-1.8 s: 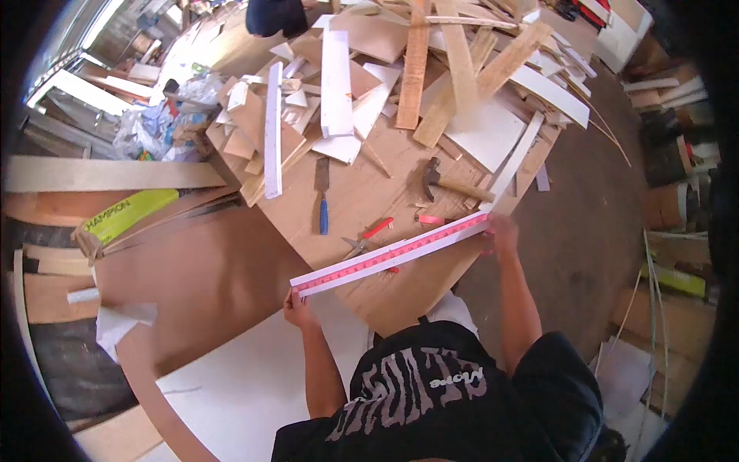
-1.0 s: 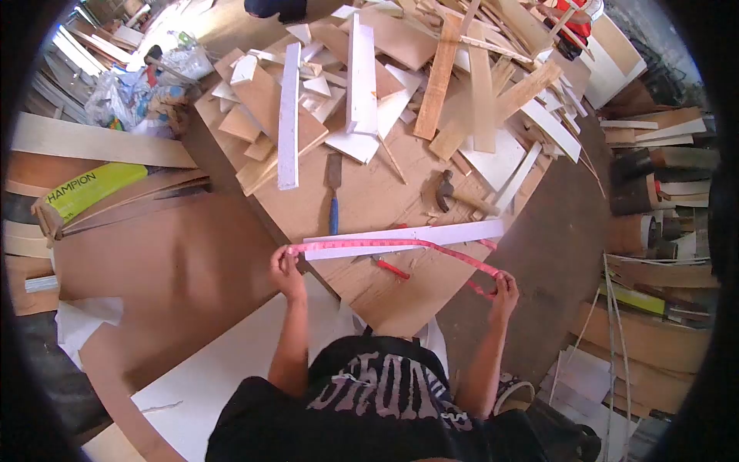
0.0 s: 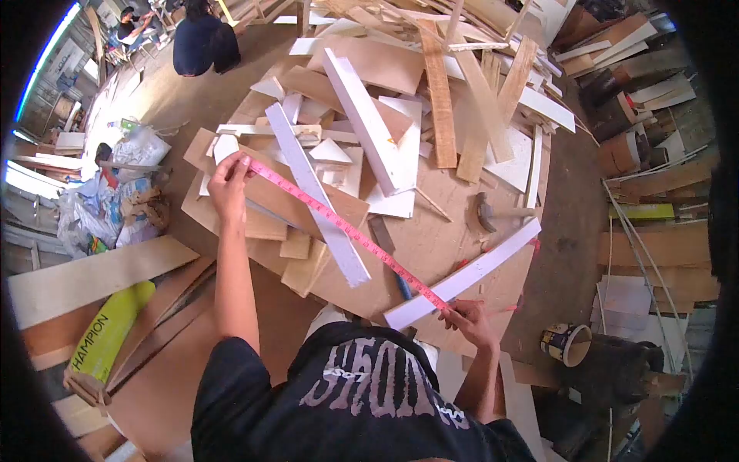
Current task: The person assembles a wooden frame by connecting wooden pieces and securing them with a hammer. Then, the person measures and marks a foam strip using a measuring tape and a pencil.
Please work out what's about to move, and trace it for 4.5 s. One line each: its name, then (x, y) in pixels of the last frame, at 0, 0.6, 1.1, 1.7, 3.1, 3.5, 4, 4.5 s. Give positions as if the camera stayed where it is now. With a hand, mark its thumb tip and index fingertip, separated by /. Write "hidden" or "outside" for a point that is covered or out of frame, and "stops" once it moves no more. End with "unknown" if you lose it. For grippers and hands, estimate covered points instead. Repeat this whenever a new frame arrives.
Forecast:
white foam strip: (315, 194) (315, 190) (315, 194) (407, 253) (486, 273) (486, 272) (487, 267) (480, 257)
pink measuring tape: (346, 229) (306, 192) (298, 200) (407, 252) (492, 275) (491, 276) (493, 271) (485, 258)
left hand: (242, 158)/(240, 152) (272, 113)/(271, 111) (258, 109)/(257, 107) (306, 187)/(303, 183) (395, 240)/(386, 236) (388, 242)/(378, 238) (393, 246)/(382, 242) (391, 225)/(383, 219)
right hand: (446, 311)/(442, 317) (362, 293)/(366, 295) (376, 283)/(373, 288) (520, 328)/(518, 336) (552, 289)/(548, 288) (551, 288)/(548, 282) (550, 282)/(550, 271) (545, 278)/(546, 273)

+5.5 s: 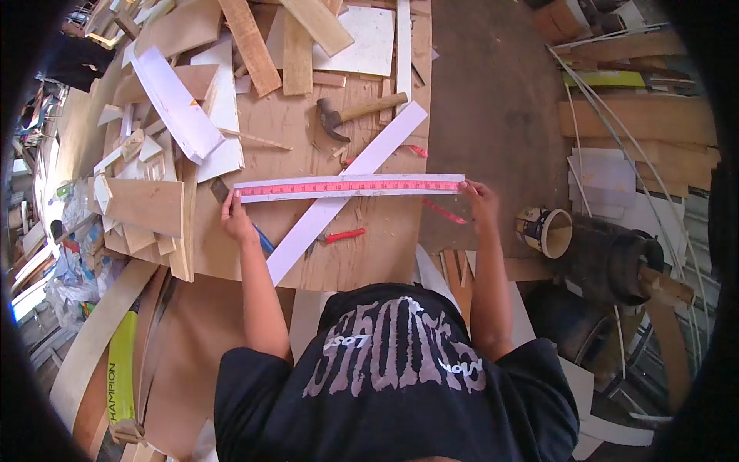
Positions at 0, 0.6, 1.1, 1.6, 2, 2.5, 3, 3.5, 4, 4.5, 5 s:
white foam strip: (349, 186) (335, 181) (332, 175) stops
pink measuring tape: (349, 186) (335, 180) (332, 173) (330, 172) (329, 173) (331, 172) (327, 171) (334, 173) stops
left hand: (236, 192)/(233, 187) (222, 192)/(219, 189) (220, 191)/(218, 191) (219, 190)/(217, 189) (219, 192)/(216, 190) (217, 192)/(216, 191) (239, 231)/(236, 224) (325, 278)/(322, 269) (351, 292)/(348, 283) (370, 245)/(370, 236) (411, 196)/(406, 189)
right hand: (464, 183)/(464, 182) (448, 170)/(448, 170) (441, 158)/(444, 161) (440, 157)/(443, 157) (422, 170)/(434, 152) (399, 179)/(404, 159) (392, 193)/(397, 174) (351, 255)/(347, 241) (373, 265)/(368, 251) (434, 218)/(435, 205) (425, 76)/(429, 71)

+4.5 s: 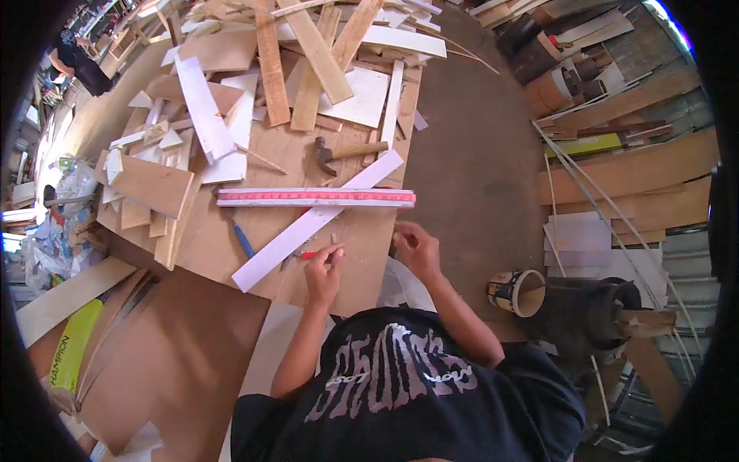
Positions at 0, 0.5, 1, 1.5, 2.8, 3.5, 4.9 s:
white foam strip: (316, 198) (316, 198) (316, 198) (321, 203) (315, 224) (320, 223) (309, 219)
dark pencil: (401, 129) (403, 128) (407, 136) (433, 163) (370, 157) (373, 163) (374, 195)
left hand: (340, 251)/(342, 246) (380, 218)/(377, 214) (406, 169)/(404, 167) (374, 192)/(367, 193) (349, 200)/(345, 214) (354, 199)/(351, 206) (229, 187)/(217, 189)
right hand: (398, 236)/(399, 225) (406, 129)/(409, 126) (414, 145)/(417, 144) (438, 162)/(436, 158) (363, 153)/(360, 156) (364, 169)/(361, 169) (378, 195)/(365, 179)

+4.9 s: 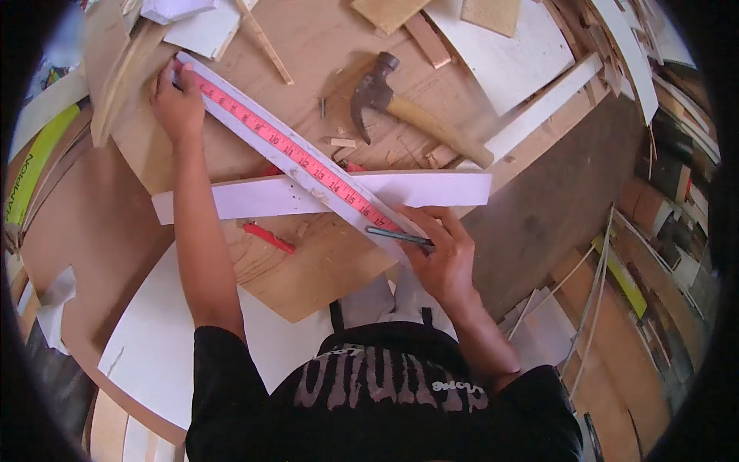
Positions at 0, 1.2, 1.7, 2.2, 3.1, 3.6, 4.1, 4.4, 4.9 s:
white foam strip: (298, 157) (300, 162) (301, 165) (301, 157) (314, 159) stops
pink measuring tape: (298, 156) (300, 160) (299, 163) (316, 152) (314, 157) stops
dark pencil: (400, 236) (359, 269) (440, 263) (435, 235) (428, 248) stops
right hand: (404, 242)/(404, 208) (375, 242)/(369, 218) (416, 234)/(387, 222) (371, 213)/(384, 207) (374, 207)/(385, 210) (379, 206)/(389, 211) stops

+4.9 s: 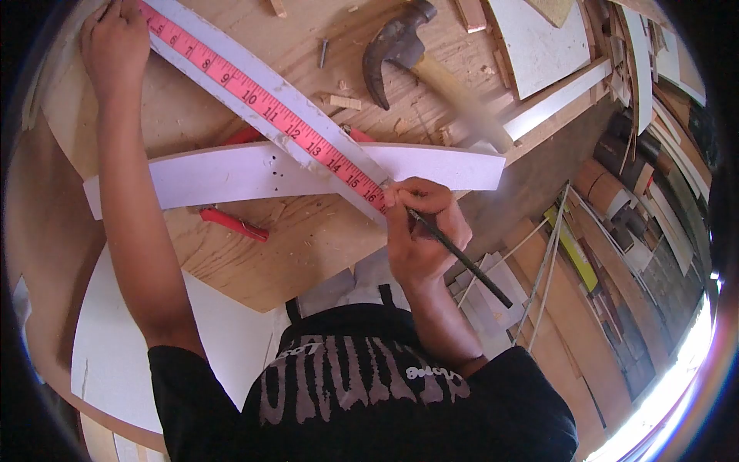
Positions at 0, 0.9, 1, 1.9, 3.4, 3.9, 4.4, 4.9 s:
white foam strip: (286, 124) (289, 125) (289, 125) (293, 122) (321, 157) (321, 157) (328, 186) (264, 167)
pink measuring tape: (286, 122) (289, 125) (289, 124) (293, 121) (449, 92) (412, 52) (445, 50) (445, 50)
dark pencil: (454, 248) (460, 243) (457, 246) (467, 238) (665, 339) hidden hidden hidden
left hand: outside outside outside outside outside (473, 211)/(465, 168) (447, 270)/(444, 247) (297, 327)/(269, 289)

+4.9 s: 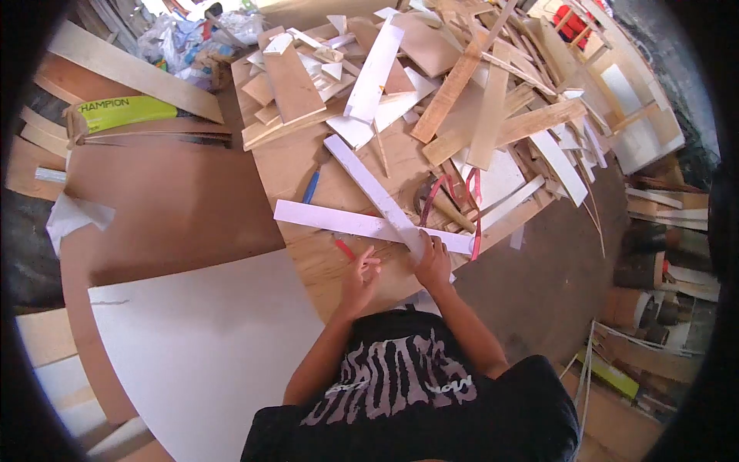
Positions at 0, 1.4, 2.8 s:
white foam strip: (386, 206) (420, 311) (455, 325)
left hand: (378, 268)/(372, 249) (411, 327)/(402, 299) (522, 353)/(524, 339)
right hand: (410, 256)/(426, 232) (434, 355)/(448, 337) (518, 374)/(525, 364)

